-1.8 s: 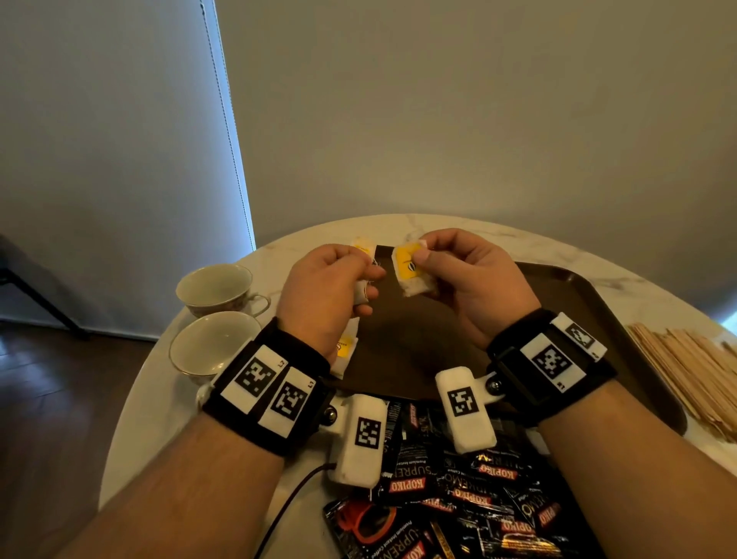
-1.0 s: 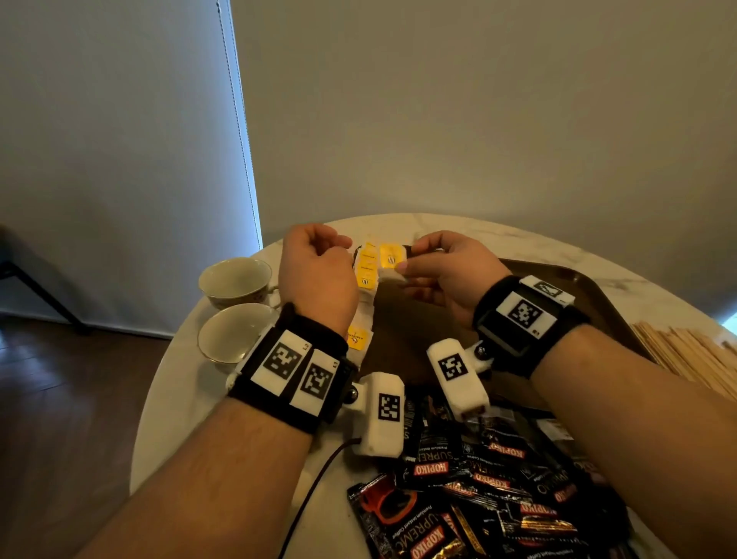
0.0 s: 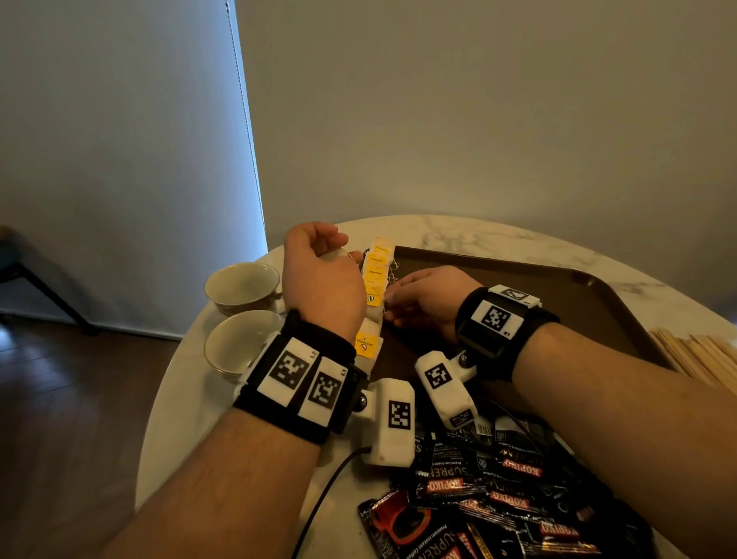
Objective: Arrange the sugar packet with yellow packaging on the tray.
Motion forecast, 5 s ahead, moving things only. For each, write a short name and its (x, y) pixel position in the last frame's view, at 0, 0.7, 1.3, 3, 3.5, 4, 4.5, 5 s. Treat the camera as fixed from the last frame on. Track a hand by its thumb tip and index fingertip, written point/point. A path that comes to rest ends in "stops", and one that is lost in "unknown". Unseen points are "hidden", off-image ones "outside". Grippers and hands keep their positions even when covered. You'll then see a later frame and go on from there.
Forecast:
yellow and white packet: hidden (428, 281) (424, 257) (370, 317) stops
left hand: (339, 263)/(337, 230) (429, 306)/(389, 205) (430, 271)/(422, 255) unknown
right hand: (390, 301)/(385, 297) (429, 281)/(435, 281) (439, 255)/(427, 255) (393, 309)/(392, 313) (393, 325)/(386, 332) (401, 309)/(388, 313) (396, 302)/(389, 300) (338, 477)/(317, 416)

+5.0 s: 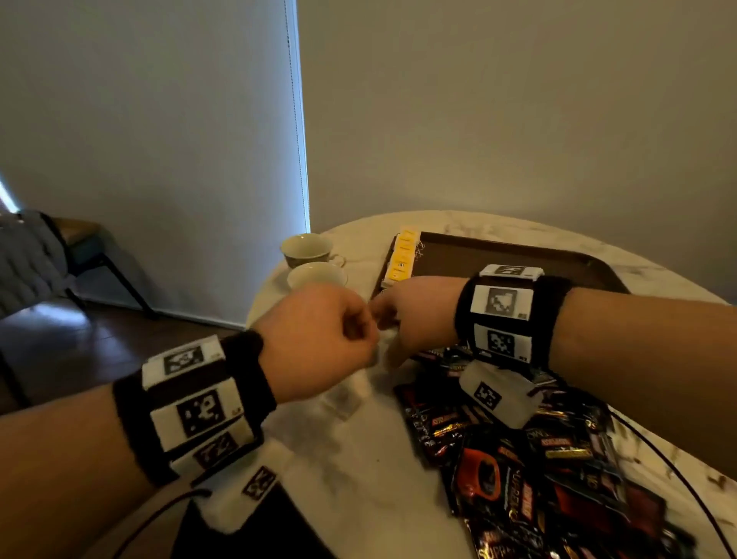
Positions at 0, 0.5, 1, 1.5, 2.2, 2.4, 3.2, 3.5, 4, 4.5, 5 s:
yellow and white packet: hidden hidden (372, 323) (444, 268) (419, 235) (407, 270) (396, 285) stops
yellow and white packet: (347, 395) (342, 351) (339, 310) hidden hidden hidden hidden hidden hidden (407, 239) (421, 217)
left hand: (372, 341)/(374, 346) (344, 407)/(328, 400) (347, 339)/(353, 333) (418, 251)/(421, 267) (392, 236)/(388, 239) (392, 221)/(398, 235) (389, 289)/(390, 263) (394, 283)/(385, 246) (387, 262)/(392, 261) (389, 173)/(440, 234) (404, 228)/(401, 219)
right hand: (379, 363)/(363, 330) (357, 360)/(354, 340) (374, 330)/(376, 315) (450, 279)/(449, 274) (422, 253)/(423, 238) (413, 289)/(423, 276) (400, 303)/(401, 301) (400, 303)/(398, 301) (418, 285)/(410, 285) (403, 234)/(406, 234) (431, 205)/(430, 202)

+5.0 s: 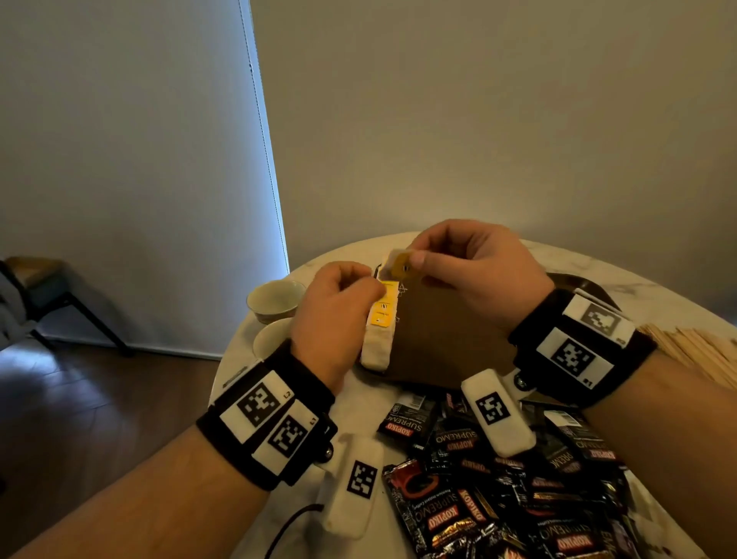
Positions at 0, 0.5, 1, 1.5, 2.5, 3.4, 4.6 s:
yellow and white packet: (400, 266) (397, 270) (379, 341) (370, 344) (376, 343) stops
left hand: (381, 283)/(378, 271) (384, 259)/(388, 268) (371, 258)/(374, 276) (379, 268)/(364, 283) (384, 264)/(382, 276) (378, 245)/(369, 254) (385, 230)/(376, 241)
right hand: (411, 256)/(409, 252) (404, 265)/(406, 251) (393, 349)/(398, 336) (373, 350)/(375, 344) (407, 323)/(396, 329) (408, 290)/(397, 295) (407, 249)/(402, 261)

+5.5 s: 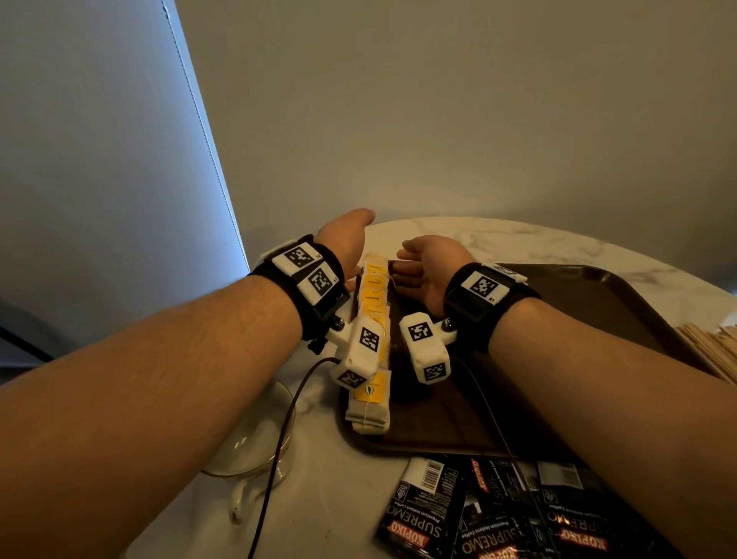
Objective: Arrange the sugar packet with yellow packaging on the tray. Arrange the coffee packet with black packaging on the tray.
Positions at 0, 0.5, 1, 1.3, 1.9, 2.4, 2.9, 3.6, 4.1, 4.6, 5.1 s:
bunch of black coffee packets: hidden hidden outside outside outside outside outside (438, 526) (486, 404) (526, 318) (506, 269)
left hand: (373, 216)/(364, 234) (357, 211)/(367, 195) outside/(536, 558) outside/(479, 554) outside/(442, 519) outside outside/(383, 546) outside/(414, 521) (377, 471)/(395, 419) (565, 394)/(507, 379) (505, 302)/(488, 285)
right hand: (402, 248)/(392, 258) (416, 257)/(410, 268) outside/(541, 538) outside outside/(461, 527) outside/(399, 512) outside/(393, 518) (430, 536)/(411, 498) (488, 390)/(495, 362) (529, 328)/(514, 302) (519, 270)/(493, 266)

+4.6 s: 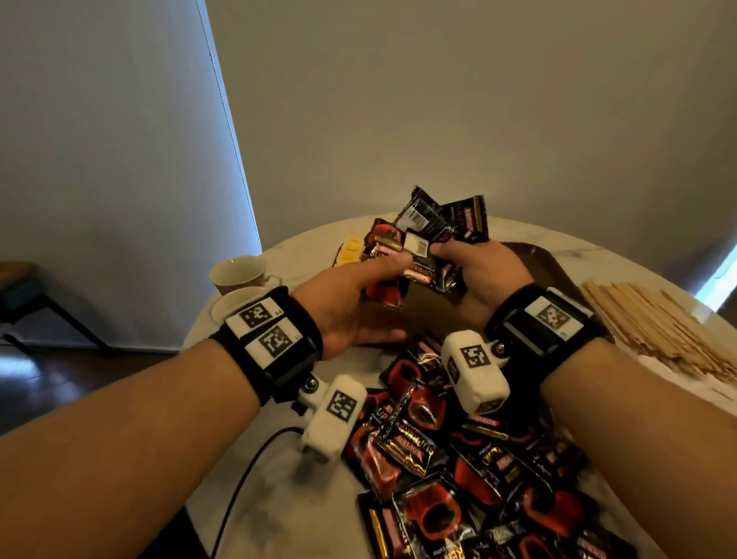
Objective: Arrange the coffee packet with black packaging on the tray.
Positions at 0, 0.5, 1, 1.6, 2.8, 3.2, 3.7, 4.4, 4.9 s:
bunch of black coffee packets: (421, 242) (423, 220) (420, 243) (413, 249) (414, 230) (393, 237) (375, 251) stops
black Kopiko coffee packet: hidden hidden hidden hidden hidden hidden (406, 236) (391, 243) (418, 238)
left hand: (418, 265)/(407, 278) (419, 240)/(413, 233) (418, 249)/(410, 235) (412, 262)/(411, 251) (410, 221)/(394, 217) (415, 234)/(419, 226) (392, 225)/(393, 231) (384, 228)/(385, 230) (402, 256)/(396, 248)
right hand: (430, 254)/(426, 241) (426, 218)/(418, 221) (434, 229)/(425, 236) (435, 222)/(432, 191) (421, 221)/(418, 205) (409, 228)/(396, 219) (402, 233)/(410, 232) (403, 248)/(396, 231) (409, 241)/(410, 228)

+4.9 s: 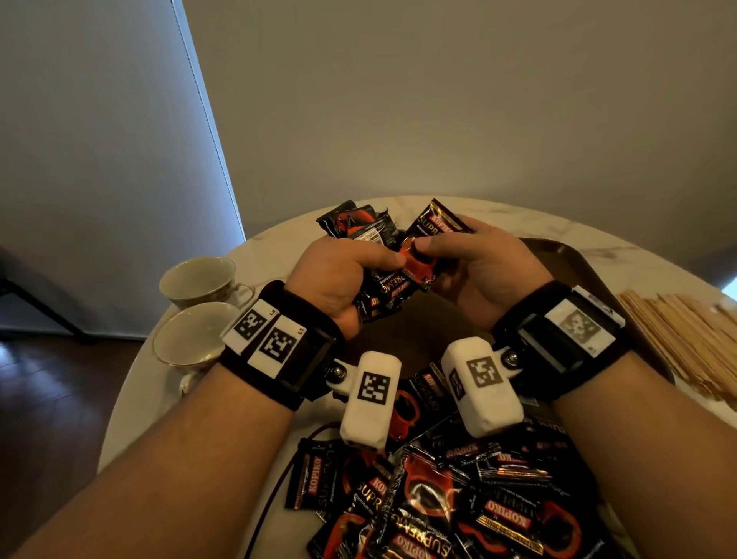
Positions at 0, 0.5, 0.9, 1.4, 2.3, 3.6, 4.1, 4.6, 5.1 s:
bunch of black coffee packets: (367, 259) (359, 259) (353, 255) (308, 237) (313, 235) (336, 251) (337, 257) (340, 241) (349, 242)
black Kopiko coffee packet: (428, 241) (410, 241) (403, 230) (392, 233) (374, 238) (376, 221) hidden hidden hidden
black Kopiko coffee packet: hidden hidden hidden hidden hidden (359, 244) (375, 236) (394, 229) (403, 238)
left hand: (409, 267)/(400, 252) (394, 268)/(382, 255) (386, 254)/(380, 250) (344, 227)/(334, 221) (347, 238)/(328, 220) (361, 212)/(355, 230) (351, 230)/(352, 228) (386, 242)/(362, 223) (397, 261)/(377, 237)
right hand: (417, 245)/(418, 226) (439, 217)/(430, 224) (414, 252)/(418, 248) (405, 240)/(408, 239) (381, 243)/(389, 241) (368, 254)/(371, 242) (397, 246)/(373, 221) (396, 212)/(400, 217) (404, 204)/(404, 218)

